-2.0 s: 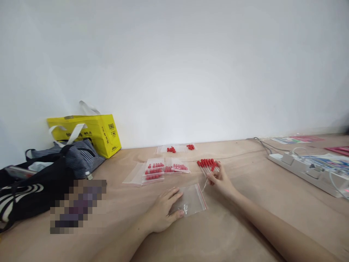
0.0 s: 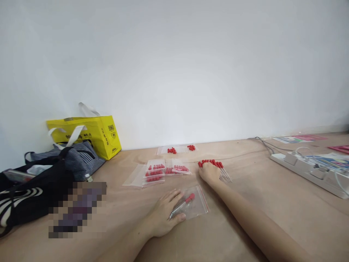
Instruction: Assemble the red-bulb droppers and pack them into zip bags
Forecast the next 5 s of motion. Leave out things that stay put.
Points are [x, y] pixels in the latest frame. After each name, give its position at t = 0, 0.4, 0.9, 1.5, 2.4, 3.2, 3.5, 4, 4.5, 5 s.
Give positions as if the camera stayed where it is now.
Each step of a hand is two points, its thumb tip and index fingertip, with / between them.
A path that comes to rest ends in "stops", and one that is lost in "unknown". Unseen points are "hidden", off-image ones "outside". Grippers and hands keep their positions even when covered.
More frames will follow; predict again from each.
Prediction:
red-bulb dropper: [204, 170] [197, 167] [211, 182] [189, 203] [185, 204] stops
red-bulb dropper: hidden hidden hidden hidden hidden [209, 185] [197, 196] [187, 204] stops
red-bulb dropper: hidden hidden hidden hidden hidden hidden hidden hidden [210, 166] [218, 172]
right hand: [202, 168]/[203, 169] [199, 169]/[199, 171] [208, 180]/[214, 169] [198, 198]/[199, 204] unknown

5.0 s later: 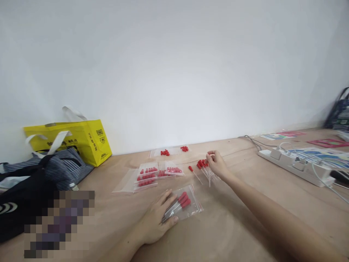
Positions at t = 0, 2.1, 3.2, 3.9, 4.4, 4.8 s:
red-bulb dropper: [209, 172] [181, 210] hidden hidden hidden hidden
red-bulb dropper: hidden [205, 177] [187, 206] [183, 209] [178, 208] [174, 211]
left hand: [175, 218]/[177, 197] [175, 221]/[179, 200] [175, 215]/[177, 196] [173, 214]/[178, 196] [173, 213]/[179, 197] [165, 207]/[177, 201]
right hand: [207, 156]/[206, 156] [204, 166]/[204, 161] [196, 203]/[197, 204] [194, 211]/[192, 210] [188, 209]/[194, 205] [196, 205]/[196, 209]

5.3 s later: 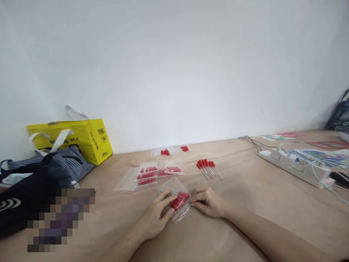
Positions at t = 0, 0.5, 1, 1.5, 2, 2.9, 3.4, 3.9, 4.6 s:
clear zip bag: [176, 198] [180, 198] [181, 197] [180, 195] [178, 191] [177, 195] [202, 177] [177, 167] [178, 167]
clear zip bag: [126, 179] [126, 179] [126, 179] [126, 179] [126, 179] [126, 179] [126, 179] [131, 176] [140, 177]
left hand: [171, 209]/[178, 198] [174, 210]/[183, 205] [172, 208]/[179, 210] [169, 206]/[174, 206] [170, 202]/[173, 203] [171, 206]/[176, 206] [136, 187]/[138, 185] [133, 178]/[130, 176] [129, 176]/[130, 177]
right hand: [192, 205]/[189, 208] [195, 200]/[197, 205] [197, 200]/[195, 201] [195, 201]/[194, 205] [192, 199]/[192, 204] [194, 203]/[191, 209] [215, 178]/[215, 183] [189, 166]/[189, 168] [188, 190]/[188, 191]

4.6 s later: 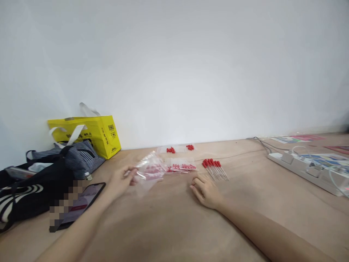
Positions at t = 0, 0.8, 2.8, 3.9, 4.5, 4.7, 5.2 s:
clear zip bag: [148, 172] [180, 198] [183, 197] [186, 201] [186, 196] stops
red-bulb dropper: hidden hidden [205, 174] [185, 200] stops
red-bulb dropper: hidden hidden hidden hidden [209, 169] [208, 169] [213, 175]
right hand: [193, 187]/[193, 188] [195, 208]/[192, 199] [206, 167]/[208, 158] [190, 201]/[191, 203] [207, 169]/[207, 166] [207, 170]/[205, 167] [213, 171]/[218, 161]

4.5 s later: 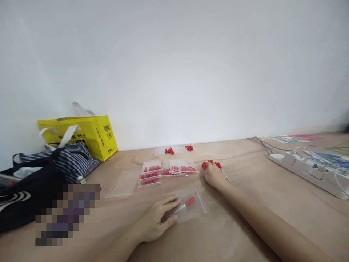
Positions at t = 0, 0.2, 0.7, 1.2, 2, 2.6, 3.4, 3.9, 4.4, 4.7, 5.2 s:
red-bulb dropper: [209, 171] [208, 171] [214, 179] [195, 201] [185, 209] stops
red-bulb dropper: hidden hidden hidden hidden [219, 170] [219, 167] [210, 190] [209, 189] [193, 205] [189, 210] [185, 207]
right hand: [208, 171]/[207, 168] [207, 172]/[205, 169] [214, 174]/[219, 163] [203, 188]/[201, 189] [211, 164]/[210, 162] [211, 155]/[211, 157] [219, 174]/[218, 181] [218, 176]/[217, 181] [203, 198]/[202, 197] [201, 210]/[197, 207] [199, 195]/[200, 194]

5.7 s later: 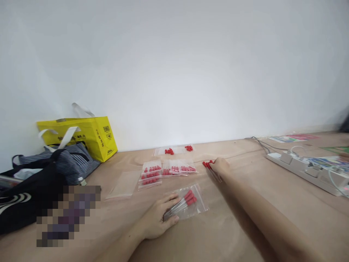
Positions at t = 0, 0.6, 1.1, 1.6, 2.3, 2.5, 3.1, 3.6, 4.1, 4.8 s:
red-bulb dropper: [215, 169] [212, 181] [199, 192] [190, 198] hidden hidden hidden hidden hidden hidden
red-bulb dropper: hidden hidden hidden hidden hidden [215, 170] [211, 167] [207, 180] [191, 195] [180, 197]
right hand: [210, 164]/[212, 167] [214, 171]/[218, 168] [205, 183]/[210, 184] [195, 197]/[198, 199] [208, 173]/[207, 175] [210, 168]/[211, 170] [207, 166]/[209, 159] [205, 176]/[211, 171] [197, 190]/[197, 191] [190, 194]/[196, 200]

